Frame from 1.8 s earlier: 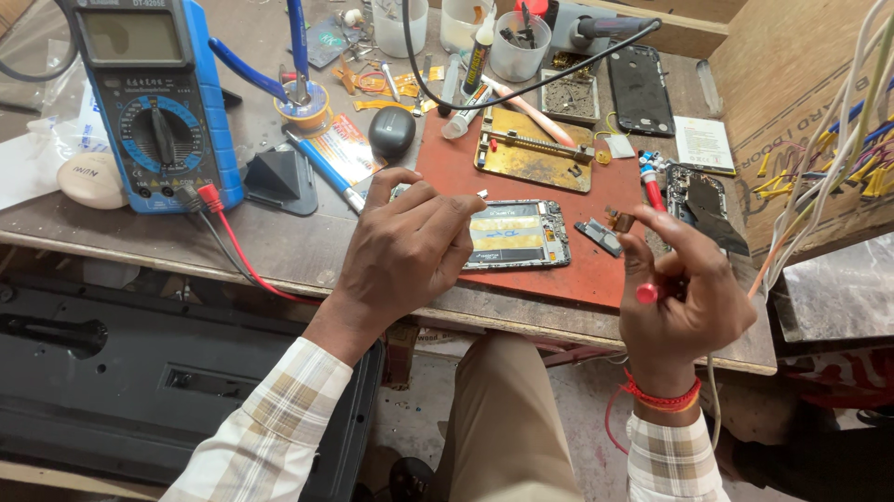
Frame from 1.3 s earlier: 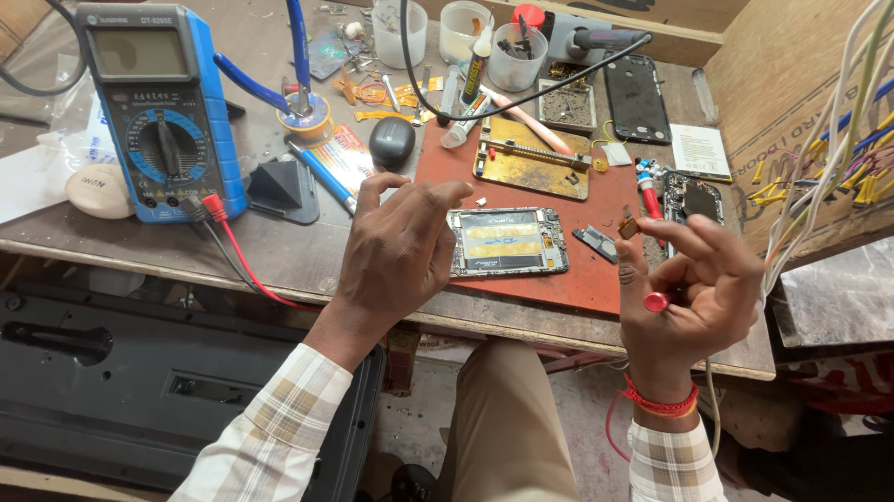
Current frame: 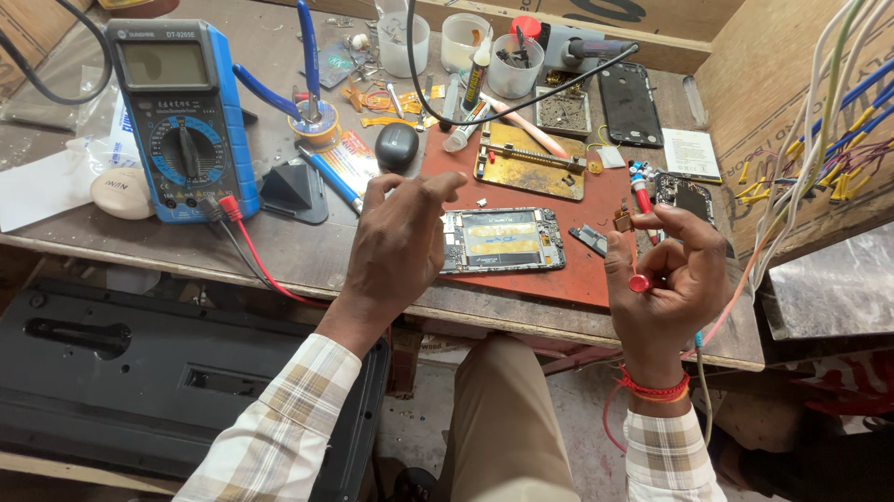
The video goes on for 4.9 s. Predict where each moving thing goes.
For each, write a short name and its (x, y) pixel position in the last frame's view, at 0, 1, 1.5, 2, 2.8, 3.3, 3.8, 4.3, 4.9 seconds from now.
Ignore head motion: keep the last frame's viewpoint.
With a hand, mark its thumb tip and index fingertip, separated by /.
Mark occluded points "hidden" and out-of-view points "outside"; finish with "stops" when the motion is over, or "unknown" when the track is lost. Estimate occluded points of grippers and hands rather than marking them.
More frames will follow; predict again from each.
red precision screwdriver: (644, 283) (631, 280) (586, 273) (492, 248) (488, 242) (488, 246) (482, 264) stops
small orange flex cable part: (623, 220) (602, 220) (532, 226) (445, 235) (442, 237) stops
left hand: (434, 206)/(458, 174) (436, 278)/(418, 168) (431, 276)/(412, 159) (428, 276)/(409, 159) (428, 274)/(404, 157) (425, 271)/(405, 190) (411, 262)/(406, 221) (409, 264)/(411, 228) (409, 262)/(414, 230)
right hand: (613, 234)/(661, 214) (600, 236)/(647, 217) (541, 240)/(579, 191) (467, 245)/(458, 185) (463, 238)/(457, 183) (461, 243)/(460, 187) (463, 247)/(447, 201) stops

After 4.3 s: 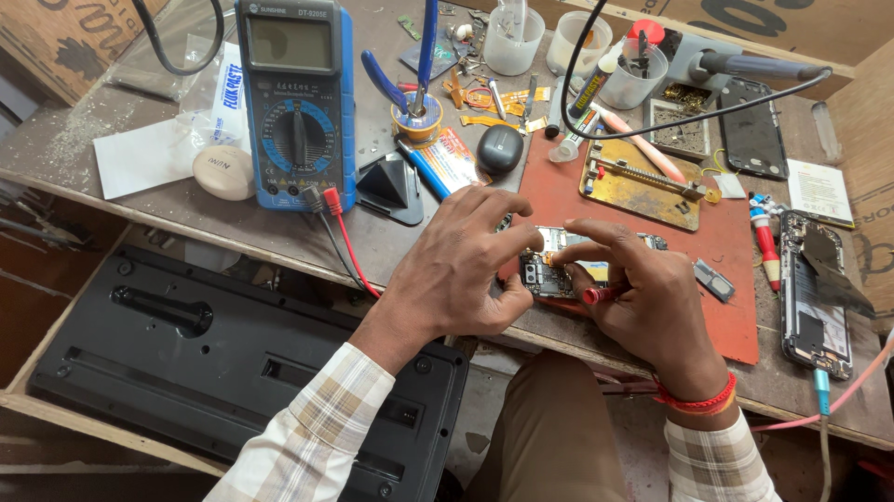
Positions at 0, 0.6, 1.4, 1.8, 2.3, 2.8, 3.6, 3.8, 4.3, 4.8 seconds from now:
red precision screwdriver: (599, 296) (599, 296) (602, 297) (579, 265) (571, 259) (561, 259) (559, 268) (589, 255) (564, 264) (574, 261)
left hand: (519, 285)/(526, 246) (518, 283)/(528, 249) (514, 271)/(529, 248) stops
right hand: (577, 270)/(574, 220) (574, 272)/(572, 222) (570, 269)/(573, 227) (570, 268)/(549, 248) (559, 270)/(541, 253) (564, 267)/(538, 255) (565, 273)/(540, 253) (577, 257)/(556, 241) (563, 276)/(537, 254) (571, 272)/(544, 256)

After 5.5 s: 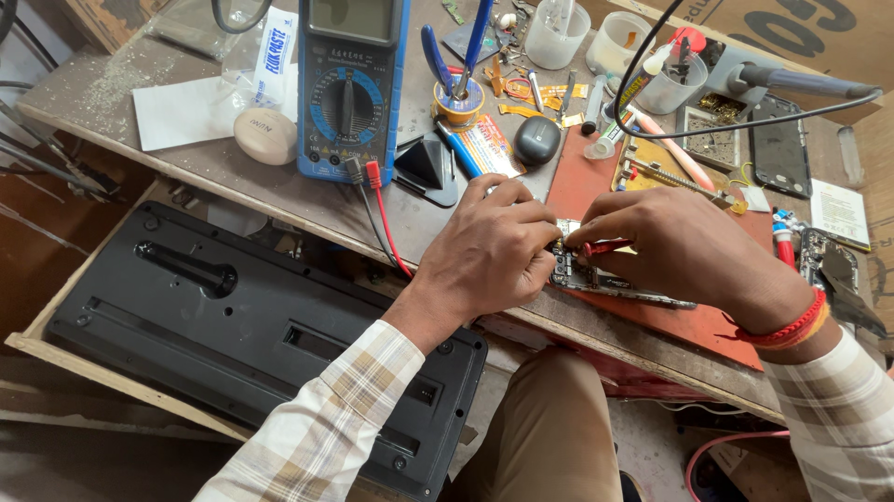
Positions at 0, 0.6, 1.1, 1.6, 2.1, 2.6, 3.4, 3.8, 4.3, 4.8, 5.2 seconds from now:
red precision screwdriver: (605, 247) (617, 249) (607, 250) (604, 243) (602, 245) (611, 249) (620, 243) (620, 241) (616, 232) stops
right hand: (592, 267)/(574, 245) (608, 270)/(581, 251) (598, 269)/(573, 250) (597, 262)/(583, 240) (594, 262)/(578, 239) (596, 266)/(590, 245) (598, 260)/(600, 242) (603, 255)/(596, 237) (601, 248)/(589, 247) stops

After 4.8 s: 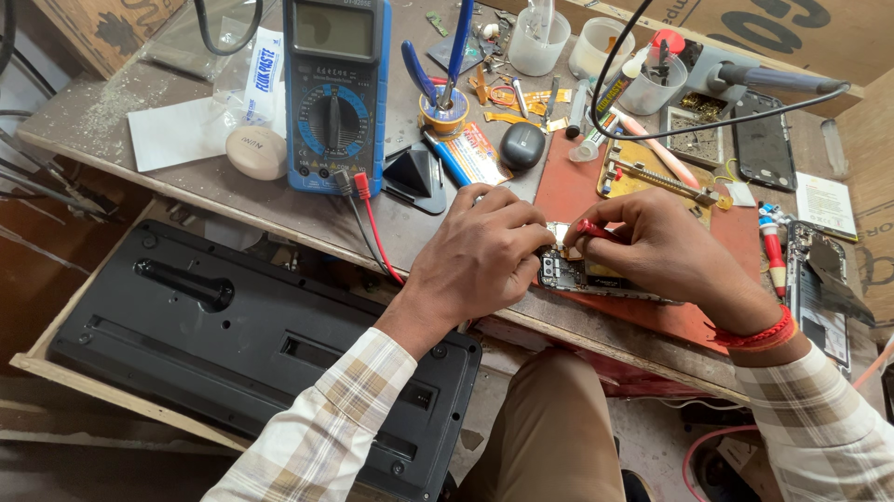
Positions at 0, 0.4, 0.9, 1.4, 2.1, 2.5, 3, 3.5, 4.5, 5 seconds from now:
red precision screwdriver: (599, 231) (599, 231) (598, 231) (598, 231) (598, 236) (618, 237) (683, 214) (813, 311) (861, 262) (882, 260)
left hand: (531, 252)/(545, 241) (535, 253)/(546, 241) (533, 254)/(549, 244) (537, 253)/(550, 246) (541, 255)/(551, 243) (540, 257)/(548, 250) (538, 273)/(559, 240) (536, 282)/(573, 241) (545, 286)/(585, 253) (546, 286)/(578, 248)
right hand: (584, 245)/(575, 248) (584, 246)/(575, 248) (581, 247)/(576, 249) (581, 245)/(574, 248) (581, 248)/(572, 245) (591, 248)/(587, 244) (667, 227)/(651, 214) outside/(835, 285) (847, 245)/(838, 247) (884, 241)/(858, 248)

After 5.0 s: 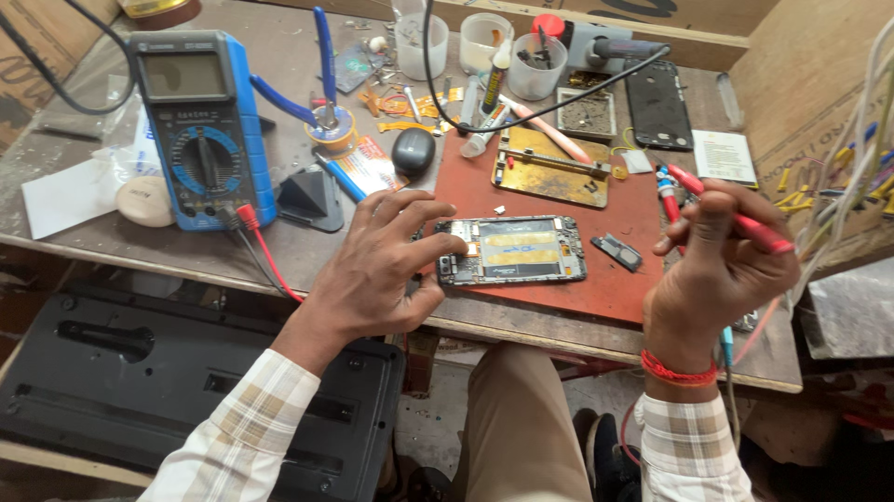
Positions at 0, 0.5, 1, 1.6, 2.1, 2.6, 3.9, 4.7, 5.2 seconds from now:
red precision screwdriver: (726, 209) (775, 207) (770, 203) (772, 224) (761, 217) (800, 224) (651, 246) (638, 255) (641, 261)
small black speaker module: (617, 252) (617, 252) (617, 252) (617, 252) (617, 252) (617, 252) (613, 250) (579, 262) (597, 284)
left hand: (434, 285)/(457, 244) (442, 280)/(446, 209) (452, 287)/(431, 168) stops
right hand: (721, 191)/(708, 200) (789, 204)/(757, 193) (771, 211)/(744, 205) (765, 206)/(734, 206) (813, 236)/(738, 198) (849, 271)/(778, 203) (614, 260)/(640, 240) (603, 258)/(624, 249) (634, 275)/(630, 265)

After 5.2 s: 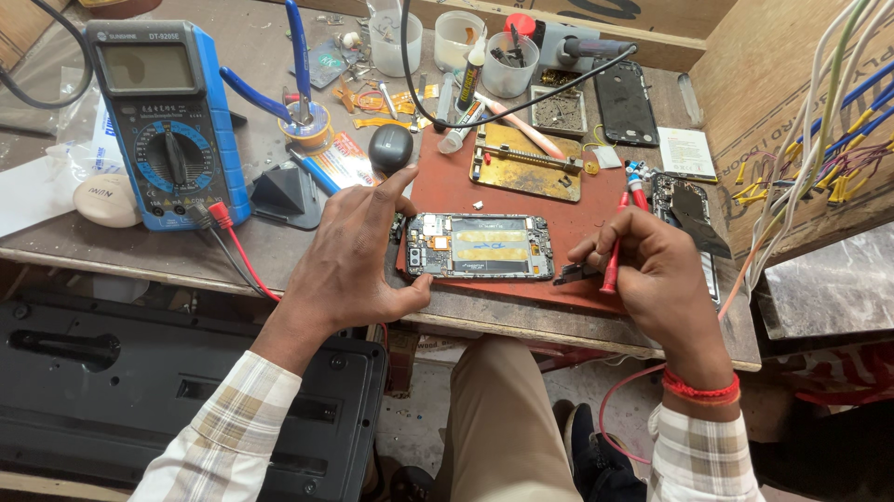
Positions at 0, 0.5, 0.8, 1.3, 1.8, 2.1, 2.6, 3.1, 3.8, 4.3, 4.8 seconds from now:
red precision screwdriver: (615, 251) (655, 263) (630, 258) (656, 260) (654, 258) (623, 238) (592, 237) stops
small black speaker module: (574, 275) (575, 270) (576, 268) (645, 243) (646, 240) (564, 241) (545, 249) stops
left hand: (425, 280)/(412, 164) (425, 276)/(412, 165) (425, 277)/(414, 165) (423, 278)/(412, 165) (426, 277)/(413, 165) (437, 282)/(418, 166) (536, 287)/(516, 209) (526, 289)/(519, 236) (517, 276)/(519, 229) stops
right hand: (608, 265)/(604, 256) (608, 249)/(651, 242) (555, 288)/(613, 270) (706, 250)/(626, 234) (699, 244)/(627, 227) (562, 269)/(606, 231) (547, 278)/(576, 243) (545, 280)/(577, 242) (556, 278)/(578, 242) (552, 282)/(570, 247) (551, 282)/(570, 247)

